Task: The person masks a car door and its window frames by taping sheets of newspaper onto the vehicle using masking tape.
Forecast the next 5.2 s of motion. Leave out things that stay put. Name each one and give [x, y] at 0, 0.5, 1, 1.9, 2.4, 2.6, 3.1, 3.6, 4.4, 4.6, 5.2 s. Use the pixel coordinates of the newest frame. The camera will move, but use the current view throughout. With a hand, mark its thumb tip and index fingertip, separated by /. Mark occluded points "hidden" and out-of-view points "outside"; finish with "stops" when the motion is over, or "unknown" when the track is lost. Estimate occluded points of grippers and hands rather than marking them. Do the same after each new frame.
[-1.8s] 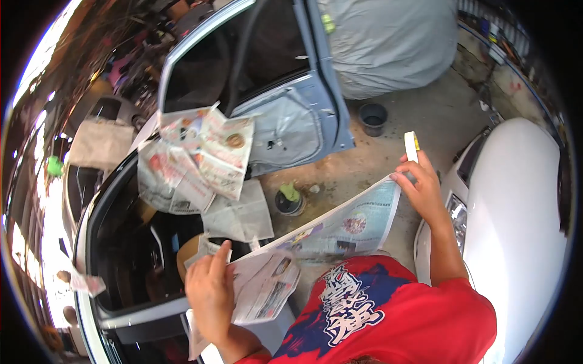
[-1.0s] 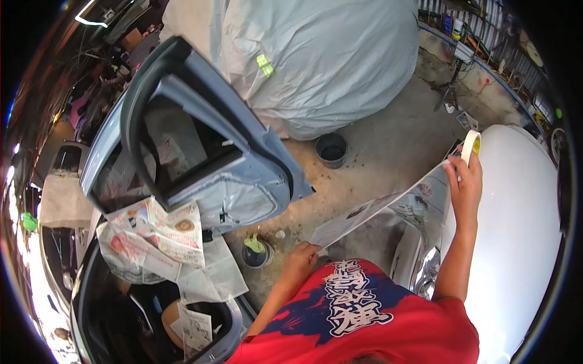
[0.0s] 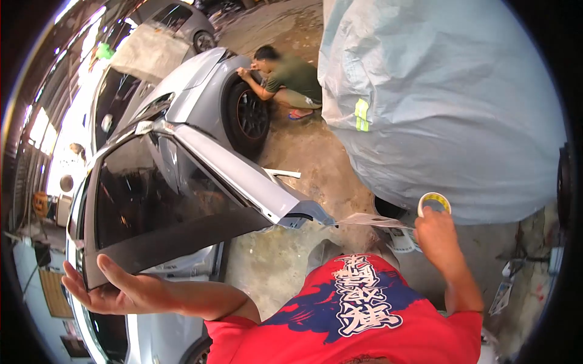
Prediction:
large newspaper sheet with taped edge: [384, 227] [360, 209] [350, 207] [309, 180] [300, 167] [290, 160] [286, 147] [288, 137] [242, 106] [229, 98] [211, 88]
masking tape roll: [435, 207] [418, 188] [387, 188] [307, 138] [303, 117] [301, 119] [310, 120] [291, 114] [240, 82] [227, 67] [199, 75]
silver car door with window: [205, 187] [201, 194] [200, 199] [184, 205] [183, 214] [187, 214] [193, 216] [198, 219] [196, 211] [196, 211] [211, 220]
left hand: [92, 257]/[68, 273] [107, 258]/[72, 266] [109, 283]/[77, 281] [109, 306]/[87, 308] [107, 302]/[86, 306] [105, 297]/[93, 311] [101, 317]/[89, 320] [89, 339]/[80, 330] [85, 232]/[84, 247] [85, 224]/[83, 240] [79, 235]/[80, 265]
right hand: [418, 233]/[423, 228] [404, 206]/[411, 201] [378, 210]/[381, 205] [302, 148]/[303, 148] [297, 126]/[298, 125] [297, 128]/[298, 126] [307, 128]/[307, 127] [291, 125]/[291, 122] [245, 90]/[245, 86] [232, 77]/[233, 71] [209, 77]/[207, 72]

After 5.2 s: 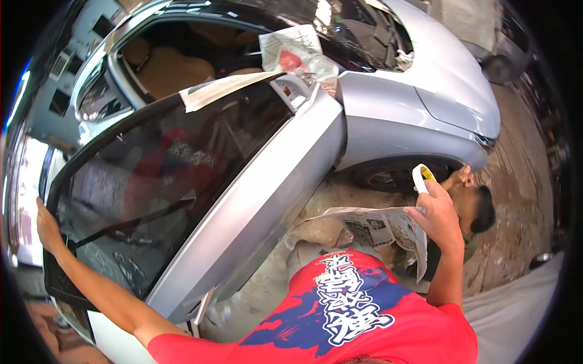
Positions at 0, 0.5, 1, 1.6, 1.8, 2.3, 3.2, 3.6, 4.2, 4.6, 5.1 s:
large newspaper sheet with taped edge: [373, 226] [366, 213] [380, 187] [403, 169] [375, 160] [364, 105] [374, 94] [373, 116] [362, 115] [366, 110] [367, 111]
masking tape roll: [424, 179] [409, 152] [442, 135] [471, 104] [461, 82] [407, 14] [355, 88] [328, 127] [304, 119] stops
silver car door with window: [205, 200] [206, 234] [214, 204] stops
left hand: [40, 200]/[40, 206] [28, 238]/[24, 235] [259, 210]/[224, 170] [331, 191]/[333, 183] [329, 169]/[330, 160] [315, 114]/[311, 99] [317, 120]/[326, 105] [326, 117]/[324, 104] [329, 113]/[318, 107] [330, 105]/[316, 100] [331, 111]/[320, 103]
right hand: [410, 213]/[424, 208] [407, 188]/[420, 177] [433, 179]/[449, 167] [458, 133]/[471, 129] [443, 100]/[452, 97] [397, 24]/[395, 22] [395, 28]/[391, 19] [321, 101]/[317, 90] [303, 95]/[310, 90] stops

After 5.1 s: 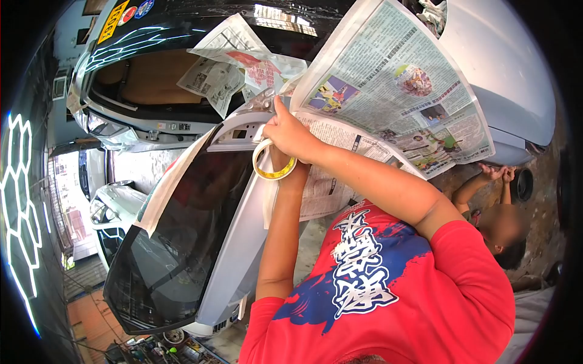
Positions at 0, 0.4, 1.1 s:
large newspaper sheet with taped edge: [364, 123] [359, 135] [345, 151]
masking tape roll: [274, 158] [340, 60] [294, 62]
left hand: [310, 133]/[293, 123] [299, 140]/[301, 128] [288, 149]/[287, 133]
right hand: [264, 129]/[276, 102] [350, 53]/[338, 32] [291, 105]/[292, 92]

